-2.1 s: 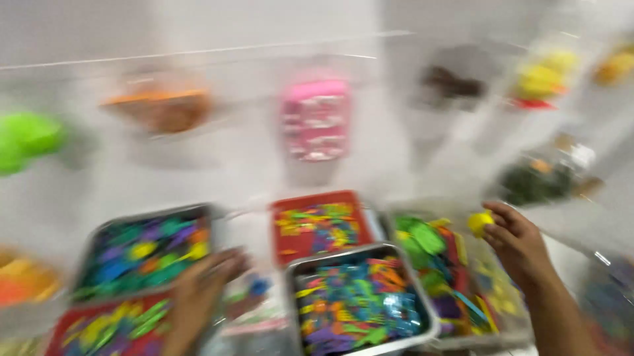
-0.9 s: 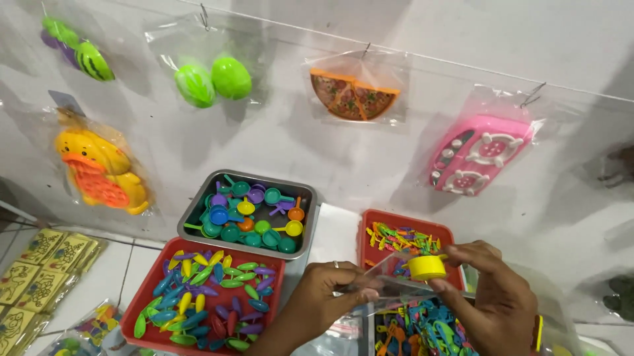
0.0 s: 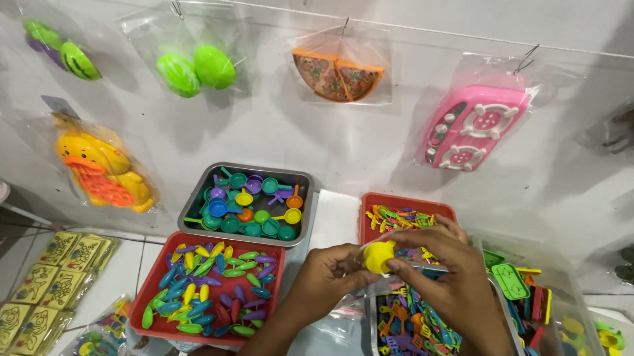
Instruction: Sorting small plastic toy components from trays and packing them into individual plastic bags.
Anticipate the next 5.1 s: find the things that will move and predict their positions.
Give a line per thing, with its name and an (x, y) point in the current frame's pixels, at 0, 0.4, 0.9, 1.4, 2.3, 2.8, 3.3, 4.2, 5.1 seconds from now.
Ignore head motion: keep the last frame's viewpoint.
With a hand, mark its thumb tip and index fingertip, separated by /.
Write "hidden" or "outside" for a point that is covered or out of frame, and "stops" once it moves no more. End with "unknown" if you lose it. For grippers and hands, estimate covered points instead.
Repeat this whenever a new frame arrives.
clear plastic bag of toy parts: (365, 275) (358, 275) (348, 258) (349, 261) (366, 238) (368, 240) (379, 238) (352, 248) (344, 245)
yellow toy pot: (378, 257) (370, 248) (352, 240) (338, 271) (358, 248) (363, 250) (371, 249) hidden hidden
left hand: (373, 282)/(377, 263) (369, 273)/(372, 251) (353, 252)/(355, 235) (352, 251)/(358, 236) (354, 301)/(345, 255) unknown
right hand: (390, 272)/(391, 243) (386, 267)/(388, 244) (386, 248)/(381, 237) (382, 246)/(381, 245) (368, 249)/(368, 241) (370, 250)/(369, 242) (382, 248)/(378, 239) (412, 238)/(407, 225) (396, 233)/(398, 229)

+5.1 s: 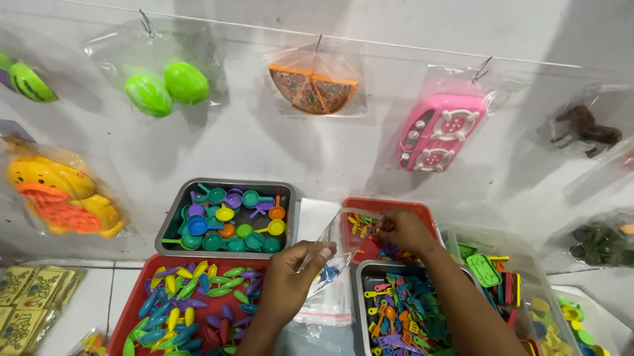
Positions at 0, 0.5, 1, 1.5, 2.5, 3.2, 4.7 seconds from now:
clear plastic bag of toy parts: (332, 255) (329, 253) (323, 256) (325, 257) (327, 259) (328, 260) (236, 243)
small yellow toy utensils: hidden hidden (396, 221) (408, 208) (348, 232) hidden hidden
left hand: (324, 256)/(332, 250) (323, 253)/(329, 247) (319, 251)/(326, 245) (320, 250)/(329, 243) (330, 258)/(335, 252) (327, 256)/(331, 255) (203, 247)/(211, 236)
right hand: (380, 237)/(381, 232) (390, 225)/(389, 221) (394, 228)/(392, 225) (421, 215)/(417, 209) (362, 234)/(361, 231) (354, 229)/(360, 228) (388, 259)/(387, 240)

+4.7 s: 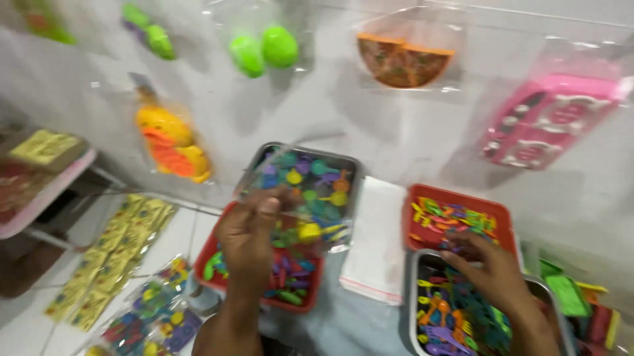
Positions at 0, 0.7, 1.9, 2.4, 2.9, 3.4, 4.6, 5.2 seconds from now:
clear plastic bag of toy parts: (302, 208) (117, 249) (167, 225) (363, 233) (424, 264) (422, 255) (395, 270) (385, 271)
yellow toy pot: (309, 232) (107, 262) (163, 249) (340, 256) (399, 280) hidden (379, 280) (379, 271)
small yellow toy utensils: hidden hidden hidden (360, 256) (414, 276) hidden hidden (404, 278)
pair of green toy vegetables: hidden hidden (293, 233) (453, 212) (480, 245) (443, 245) (397, 279) (391, 261)
left hand: (273, 205)/(280, 197) (44, 233)/(57, 219) (133, 214)/(147, 198) (347, 222)/(355, 210) (418, 259)/(423, 250) (409, 260)/(414, 253) (395, 252)/(403, 241) (385, 252)/(381, 206)
right hand: (448, 260)/(450, 240) (366, 278)/(367, 262) (294, 240)/(292, 232) (463, 226)/(473, 192) (489, 263)/(500, 246) (460, 263)/(457, 240) (413, 261)/(414, 241) (411, 264)/(406, 258)

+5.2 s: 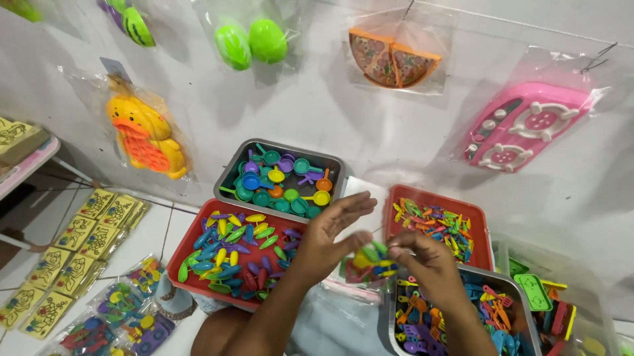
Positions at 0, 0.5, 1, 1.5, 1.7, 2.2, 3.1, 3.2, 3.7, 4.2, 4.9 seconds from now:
clear plastic bag of toy parts: (369, 261) (390, 261) (386, 253) (383, 257) (383, 259) (384, 255) (376, 245) (376, 245) (367, 249) (368, 252) (366, 247)
yellow toy pot: (363, 261) (386, 259) (382, 253) (379, 261) (381, 261) (376, 261) (371, 253) (369, 251) hidden hidden hidden
small yellow toy utensils: (386, 268) (404, 265) (399, 258) hidden hidden hidden (390, 259) (390, 255) (379, 255) (384, 258) (381, 252)
pair of green toy vegetables: (374, 251) (388, 238) (374, 232) (378, 237) (382, 238) (380, 248) (372, 240) (371, 239) (358, 247) (357, 252) (357, 242)
left hand: (370, 242)/(367, 196) (387, 262)/(386, 236) (382, 254)/(382, 239) (381, 253)/(385, 243) (385, 252)/(388, 229) (373, 245)/(376, 243) (370, 235)/(373, 229) (368, 234)/(374, 229) (361, 238)/(365, 233) (356, 240)/(361, 230) (355, 235)/(347, 203)
right hand: (394, 255)/(389, 248) (405, 248)/(405, 244) (411, 243)/(408, 237) (393, 262)/(392, 236) (394, 259)/(390, 235) (388, 258)/(388, 246) (396, 247)/(391, 241) (398, 246)/(391, 237) (399, 250)/(393, 239) (404, 248)/(397, 240) (405, 243)/(419, 225)

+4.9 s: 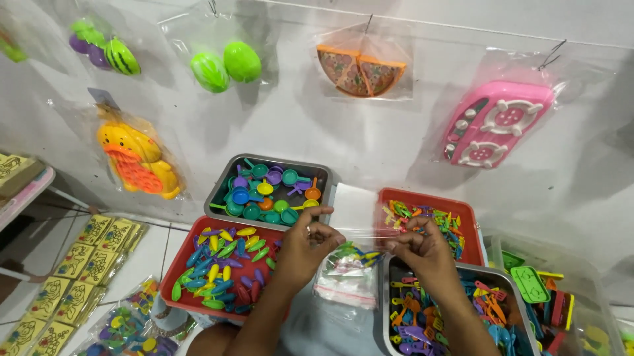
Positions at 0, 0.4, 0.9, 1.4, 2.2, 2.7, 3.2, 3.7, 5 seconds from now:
clear plastic bag of toy parts: (355, 253) (353, 251) (359, 247) (371, 244) (378, 242) (372, 234) (360, 239) (362, 251) (366, 246)
yellow toy pot: hidden hidden hidden hidden (372, 241) (367, 229) (354, 234) hidden (355, 242)
small yellow toy utensils: (369, 257) (363, 253) (373, 250) (381, 245) (398, 235) (390, 224) (373, 227) hidden (380, 235)
pair of green toy vegetables: (345, 248) (344, 247) (349, 244) (358, 242) (362, 221) (352, 211) (341, 214) (354, 231) (342, 221)
left hand: (341, 242)/(331, 211) (345, 241)/(341, 226) (347, 237)/(344, 227) (351, 236)/(349, 232) (364, 257)/(360, 200) (367, 249)/(364, 222) (344, 228)/(359, 203) (371, 249)/(379, 227) (348, 244)/(360, 238)
right hand: (394, 246)/(406, 227) (391, 247)/(389, 229) (395, 244)/(392, 231) (403, 237)/(401, 229) (391, 251)/(395, 224) (378, 253)/(387, 222) (368, 250)/(400, 217) (342, 280)/(363, 219) (394, 259)/(395, 225)

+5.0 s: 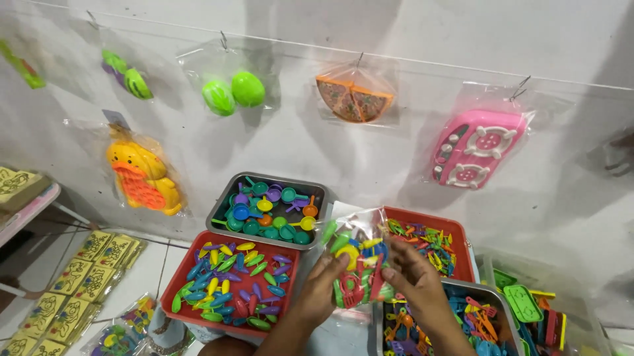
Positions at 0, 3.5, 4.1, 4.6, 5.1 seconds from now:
clear plastic bag of toy parts: (357, 260) outside hidden hidden hidden
left hand: (340, 259)/(352, 254) outside (340, 321)/(348, 302) (380, 327)/(379, 298) (362, 344)/(362, 334)
right hand: (384, 273)/(385, 240) (352, 303)/(352, 283) outside outside outside

